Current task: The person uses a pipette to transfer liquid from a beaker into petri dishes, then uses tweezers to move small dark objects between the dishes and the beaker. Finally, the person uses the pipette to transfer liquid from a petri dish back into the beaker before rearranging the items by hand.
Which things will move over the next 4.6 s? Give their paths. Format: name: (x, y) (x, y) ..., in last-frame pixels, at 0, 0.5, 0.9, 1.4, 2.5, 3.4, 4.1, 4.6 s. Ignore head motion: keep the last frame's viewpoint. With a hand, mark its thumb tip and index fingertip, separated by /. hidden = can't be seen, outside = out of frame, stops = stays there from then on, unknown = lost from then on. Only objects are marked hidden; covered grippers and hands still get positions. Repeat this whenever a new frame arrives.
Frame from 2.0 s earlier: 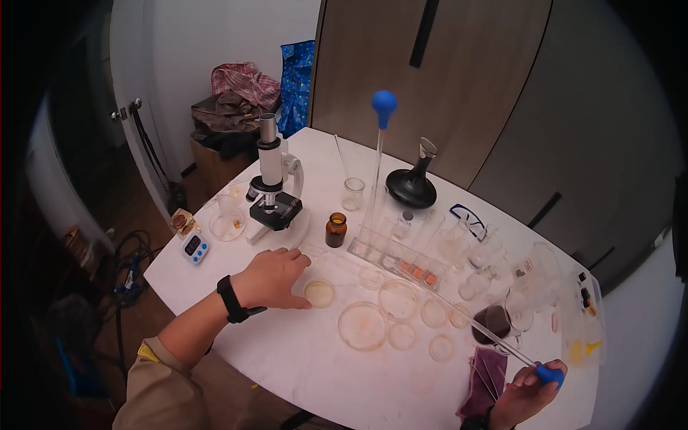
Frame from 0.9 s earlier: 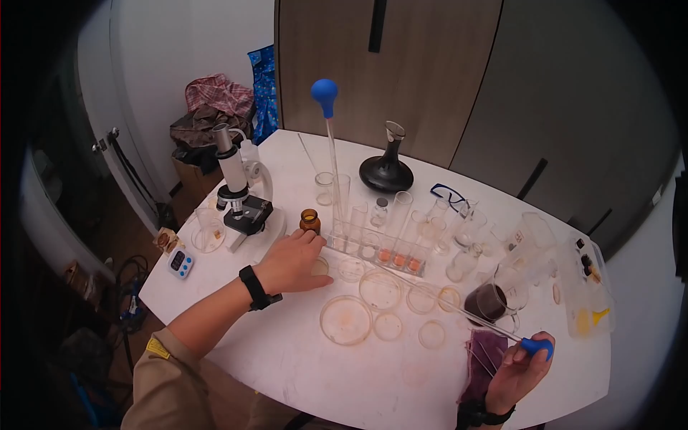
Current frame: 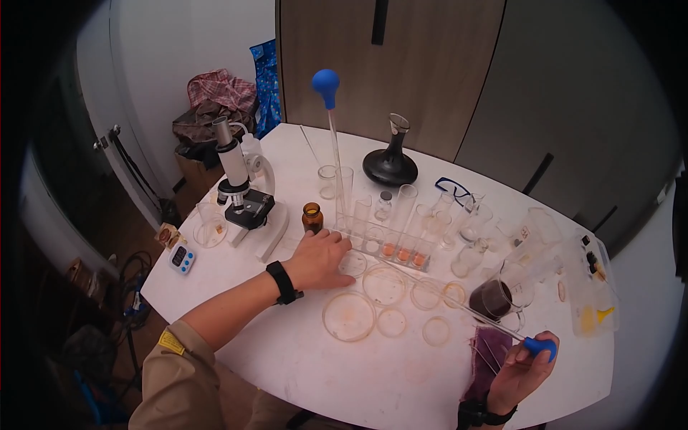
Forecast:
long glass pipette with blue bulb: (468, 310) (480, 313) (478, 315) (483, 312) (525, 422) (440, 377) (416, 371) (418, 371)
small clear petri dish: (353, 263) (351, 259) (345, 257) (341, 255) hidden (302, 279) (305, 280) (308, 281)
left hand: (347, 279)/(344, 251) (345, 275)/(347, 238) (341, 275)/(343, 235) (335, 275)/(334, 232) unknown
right hand: (554, 352)/(540, 336) (564, 366)/(552, 347) (568, 374)/(559, 353) (576, 385)/(570, 359) unknown

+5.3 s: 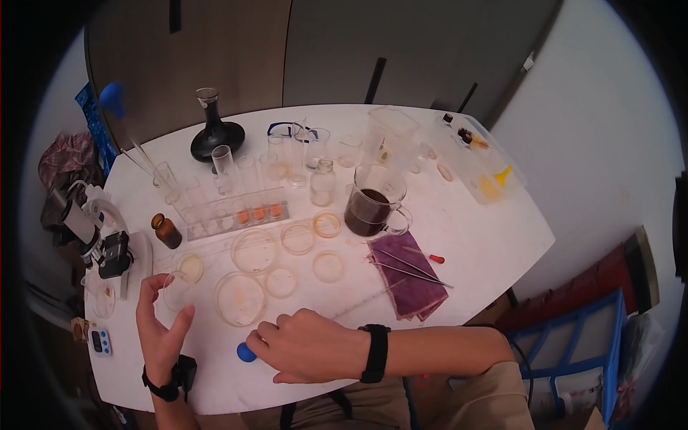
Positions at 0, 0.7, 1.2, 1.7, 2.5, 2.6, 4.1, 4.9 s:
small clear petri dish: (177, 291) (199, 275) (269, 263) (257, 257) (274, 275) (274, 276) (275, 283) hidden
metal tweezers: (414, 270) (414, 270) (404, 261) (426, 259) (387, 271) (374, 276) (359, 280) (356, 278)
left hand: (188, 314)/(169, 285) (209, 304)/(187, 262) (268, 292)/(250, 237) (259, 286)/(241, 234) (271, 303)/(259, 252) (272, 305)/(260, 255) (272, 312)/(261, 264) unknown
right hand: (286, 374)/(271, 339) (439, 288)/(443, 275) (425, 281)/(428, 269) (443, 273)/(441, 260) (414, 290)/(403, 268) (416, 289)/(399, 272) (407, 299)/(390, 274) (402, 298)/(385, 276)

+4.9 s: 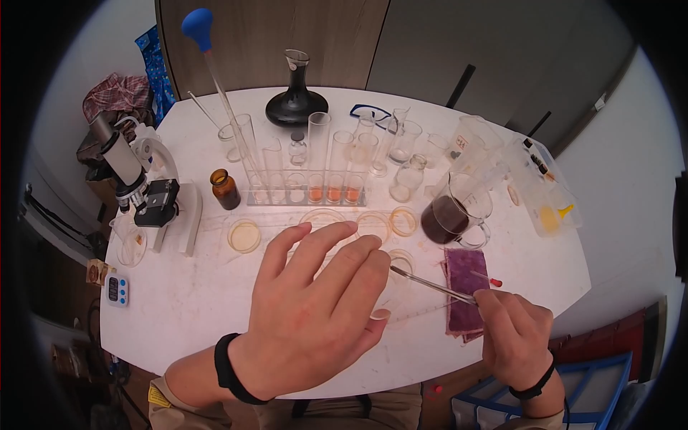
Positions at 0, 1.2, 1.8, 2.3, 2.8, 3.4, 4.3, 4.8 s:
small clear petri dish: hidden (404, 281) (405, 281) (406, 281) (413, 284) (463, 295) (503, 275) (512, 232)
metal tweezers: (439, 287) (432, 305) (427, 303) (428, 298) (423, 310) (483, 307) (508, 304) (519, 267)
right hand: (488, 318)/(483, 294) (479, 333)/(473, 311) (475, 333)/(469, 312) (471, 332)/(465, 310) (472, 336)/(467, 317) (513, 337)/(516, 316) (529, 332)/(532, 316) (530, 299)/(537, 290)

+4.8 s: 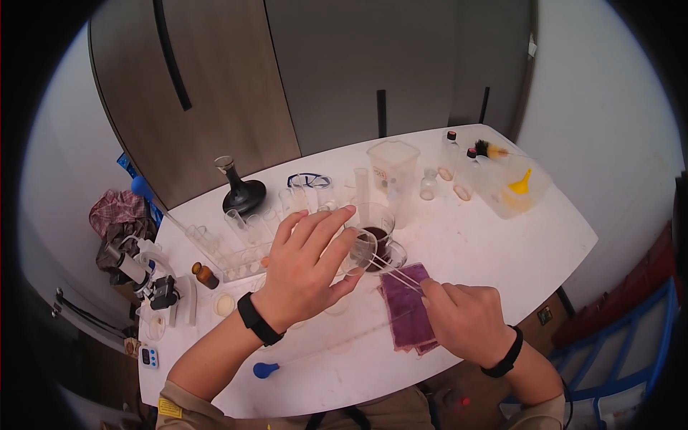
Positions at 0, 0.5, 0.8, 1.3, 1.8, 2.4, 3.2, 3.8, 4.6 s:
small clear petri dish: (355, 250) (356, 220) (358, 212) (361, 213) (361, 212) (366, 213) (361, 212) (364, 211) (385, 207)
metal tweezers: (400, 275) (390, 247) (385, 237) (380, 239) (382, 237) (387, 231) (391, 242) (395, 239) (419, 224)
left hand: (352, 270)/(353, 234) (351, 237)/(357, 202) (352, 231)/(359, 195) (356, 231)/(361, 195) (354, 233)/(357, 196) (358, 235)/(361, 195) (352, 231)/(359, 196) (357, 230)/(365, 195) (373, 223)/(387, 189)
right hand: (434, 302)/(432, 291) (426, 271)/(425, 265) (424, 265)/(422, 256) (417, 269)/(416, 256) (419, 272)/(414, 255) (422, 263)/(420, 246) (425, 271)/(423, 256) (430, 265)/(428, 253) (458, 244)/(462, 235)

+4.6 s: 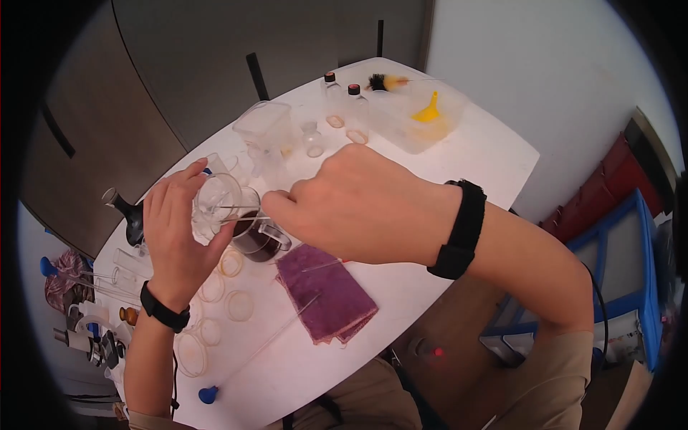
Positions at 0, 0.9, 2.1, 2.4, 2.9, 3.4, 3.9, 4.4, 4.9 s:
small clear petri dish: (218, 199) (218, 191) (210, 198) (207, 198) (200, 199) (199, 199) (200, 199) (202, 199) (210, 198)
metal tweezers: (245, 213) (239, 196) (246, 202) (236, 219) (235, 220) (234, 219) (235, 222) (239, 203) (243, 203)
left hand: (219, 221)/(205, 180) (219, 212)/(205, 170) (214, 215)/(200, 180) (210, 219)/(197, 181) (204, 220)/(188, 183) (202, 221)/(187, 182) unknown
right hand: (313, 220)/(314, 207) (309, 207)/(310, 194) (305, 219)/(297, 205) (290, 235)/(281, 220) (292, 237)/(269, 217) (290, 237)/(268, 217) (289, 242)/(269, 223) (294, 227)/(280, 207) (297, 224)/(285, 207)

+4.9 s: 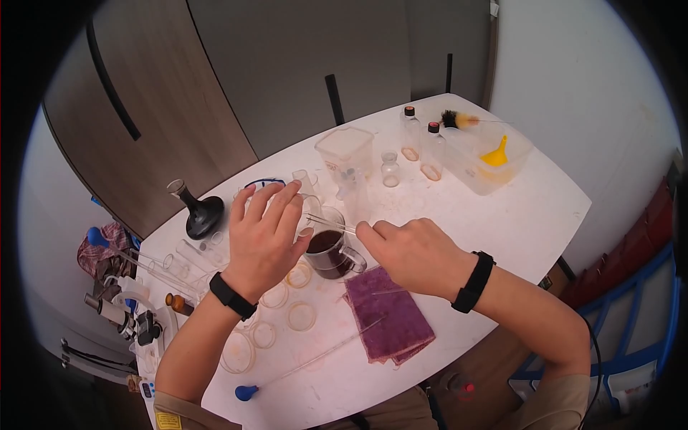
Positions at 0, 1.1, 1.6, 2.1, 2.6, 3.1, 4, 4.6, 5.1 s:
right hand: (385, 251)/(377, 235) (376, 266)/(365, 241) (381, 259)/(371, 236) (380, 261)/(370, 239) (382, 260)/(373, 240) (388, 255)/(383, 237) stops

